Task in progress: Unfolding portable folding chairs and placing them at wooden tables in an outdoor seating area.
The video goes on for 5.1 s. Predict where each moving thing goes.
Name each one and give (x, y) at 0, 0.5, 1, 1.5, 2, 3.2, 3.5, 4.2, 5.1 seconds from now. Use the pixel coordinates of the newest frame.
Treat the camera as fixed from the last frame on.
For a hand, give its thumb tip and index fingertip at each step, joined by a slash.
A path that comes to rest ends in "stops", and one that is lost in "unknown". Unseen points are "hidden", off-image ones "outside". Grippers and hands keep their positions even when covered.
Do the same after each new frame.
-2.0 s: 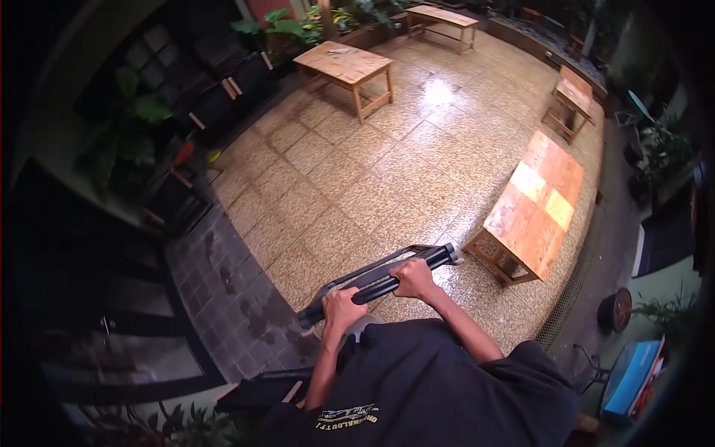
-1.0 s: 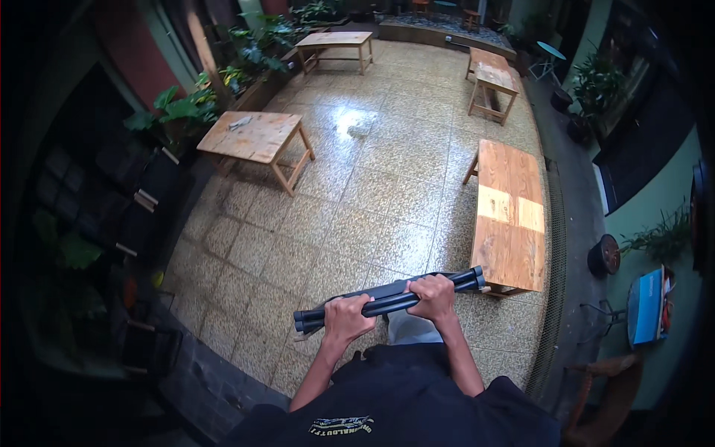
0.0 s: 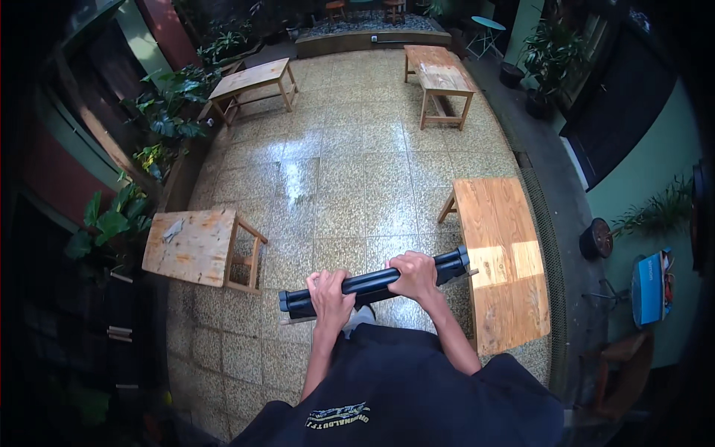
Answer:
black folding chair with wooden armrests: (373, 285) (361, 170) (369, 117) (402, 87) (450, 66) (528, 71) (536, 72) (525, 62) (497, 56)
left hand: (349, 283)/(344, 276) (341, 163)/(348, 152) (353, 103)/(360, 97) (393, 86)/(395, 82) (445, 74)/(443, 75) (481, 61)/(480, 65) (489, 70)/(489, 73) (481, 75)/(479, 77) (505, 93)/(505, 93)
right hand: (392, 273)/(391, 269) (378, 166)/(389, 164) (386, 117)/(389, 110) (418, 90)/(413, 81) (462, 70)/(469, 59) (571, 71)/(569, 74) (570, 61)/(569, 64) (544, 41)/(542, 42) (504, 40)/(501, 41)

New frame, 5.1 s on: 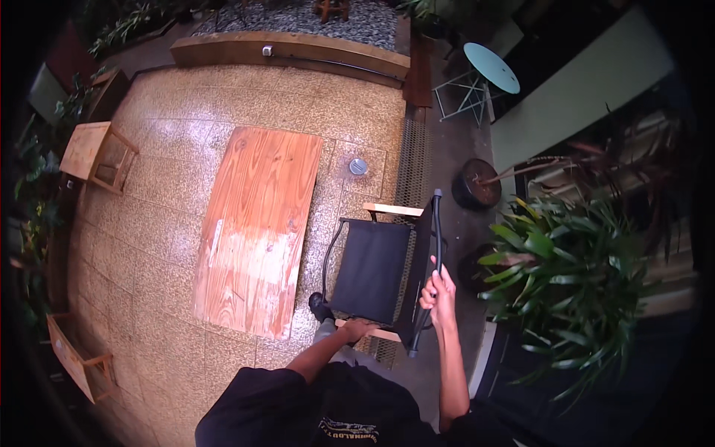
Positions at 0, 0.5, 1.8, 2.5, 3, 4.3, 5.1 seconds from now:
black folding chair with wooden armrests: (397, 274) (356, 246) (360, 251) (362, 252) (362, 252) hidden hidden
left hand: (371, 337)/(379, 324) (336, 308)/(341, 301) (340, 304)/(345, 300) (343, 305)/(342, 291) (321, 372)/(316, 357) outside outside
right hand: (437, 268)/(433, 253) (405, 247)/(407, 239) (415, 252)/(420, 244) (388, 297)/(405, 275) (355, 334)/(340, 314) outside outside

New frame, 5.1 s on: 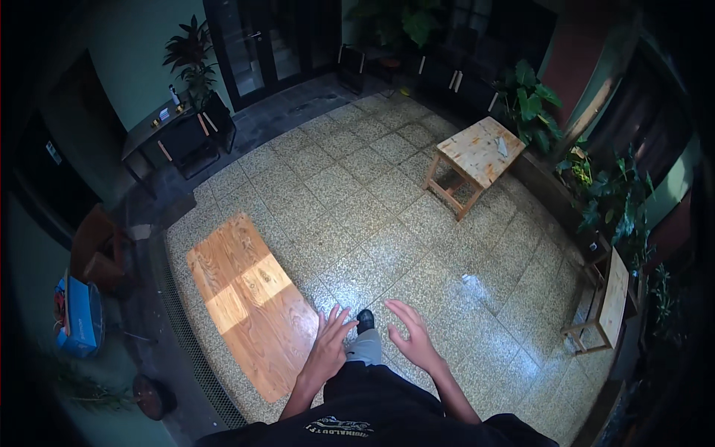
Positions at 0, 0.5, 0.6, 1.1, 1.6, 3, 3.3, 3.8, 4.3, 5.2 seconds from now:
left hand: (339, 340)/(356, 322) (326, 203)/(337, 186) (328, 183)/(339, 168) (327, 114)/(336, 107) (321, 87)/(328, 83) (332, 48)/(336, 47) (338, 40)/(342, 37) (347, 46)/(349, 42) (345, 47)/(348, 44) (340, 48)/(346, 51)
right hand: (390, 326)/(389, 302) (373, 196)/(369, 177) (371, 180)/(369, 163) (368, 112)/(367, 103) (341, 82)/(339, 74) (350, 41)/(349, 36) (350, 40)/(350, 35) (354, 45)/(358, 42) (356, 57)/(361, 56) (342, 52)/(345, 52)

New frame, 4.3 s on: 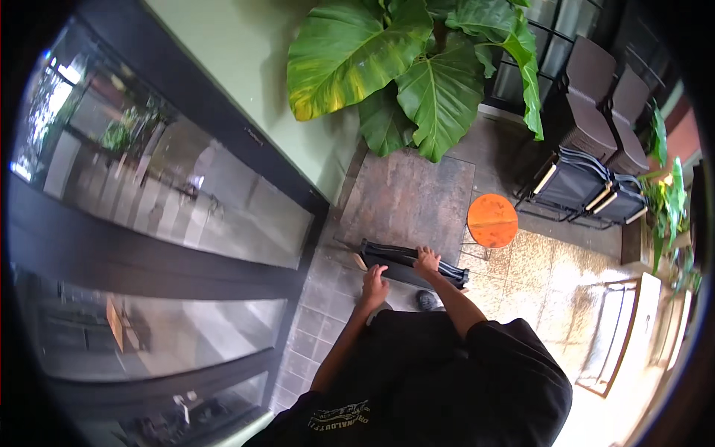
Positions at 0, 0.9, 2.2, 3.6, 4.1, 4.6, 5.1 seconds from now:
black folding chair with wooden armrests: (411, 266) (430, 342) outside hidden hidden hidden hidden
left hand: (384, 279)/(385, 264) (412, 345)/(428, 336) outside unknown
right hand: (413, 262)/(417, 246) (426, 351)/(432, 347) outside unknown

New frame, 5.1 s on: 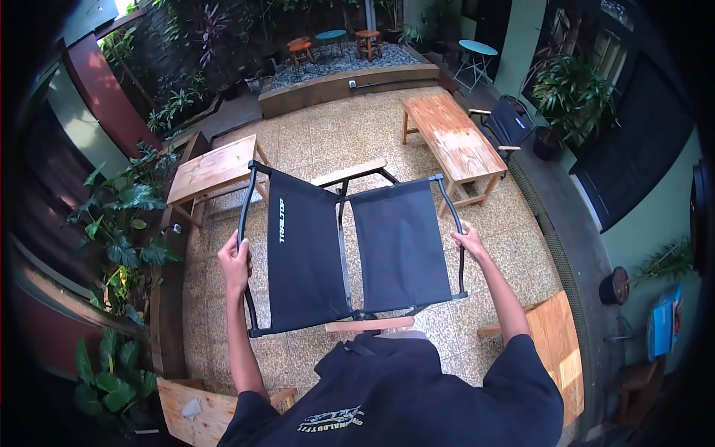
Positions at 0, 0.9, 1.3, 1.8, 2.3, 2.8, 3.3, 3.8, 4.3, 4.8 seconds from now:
black folding chair with wooden armrests: (349, 251) (355, 144) (359, 132) (366, 141) (367, 145) (376, 135) (385, 141) (393, 137) (395, 136) (391, 141)
left hand: (244, 240)/(242, 228) (293, 129)/(293, 127) (309, 118)/(309, 119) (326, 131)/(325, 135) (312, 136)/(315, 140) (330, 135)/(332, 139) (338, 128)/(340, 133) (356, 125)/(359, 130) (355, 123)/(358, 128) (345, 129)/(348, 136)
right hand: (450, 230)/(454, 219) (415, 157)/(423, 148) (405, 142)/(407, 144) (406, 150)/(408, 151) (422, 165)/(418, 161) (412, 153)/(411, 149) (391, 183)/(387, 184) (405, 184)/(401, 183) (403, 178)/(400, 176) (398, 183)/(395, 181)

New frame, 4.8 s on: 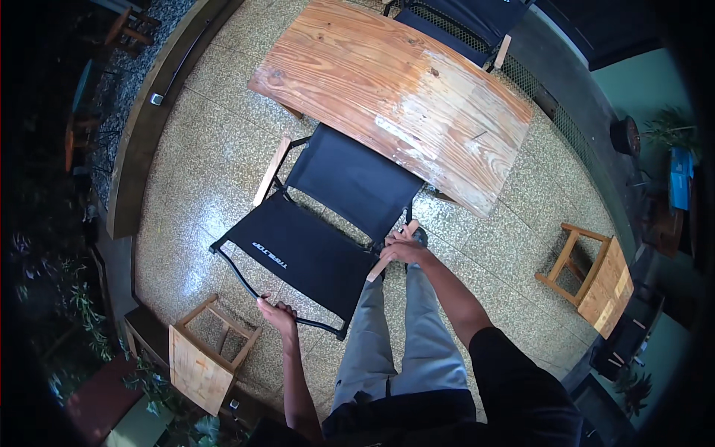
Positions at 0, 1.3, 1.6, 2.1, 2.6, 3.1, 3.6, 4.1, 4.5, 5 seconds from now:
black folding chair with wooden armrests: (326, 223) (333, 209) (330, 208) (345, 205) (359, 210) (359, 210) (359, 210) hidden hidden hidden
left hand: (257, 299)/(270, 296) (262, 271)/(275, 266) (260, 270)/(272, 266) (274, 262)/(285, 260) (343, 330)/(331, 295) unknown
right hand: (388, 259)/(381, 257) (399, 241)/(391, 238) (400, 238)/(391, 234) (406, 230)/(398, 220) (479, 313)/(487, 293) (543, 396)/(555, 387) outside outside outside outside

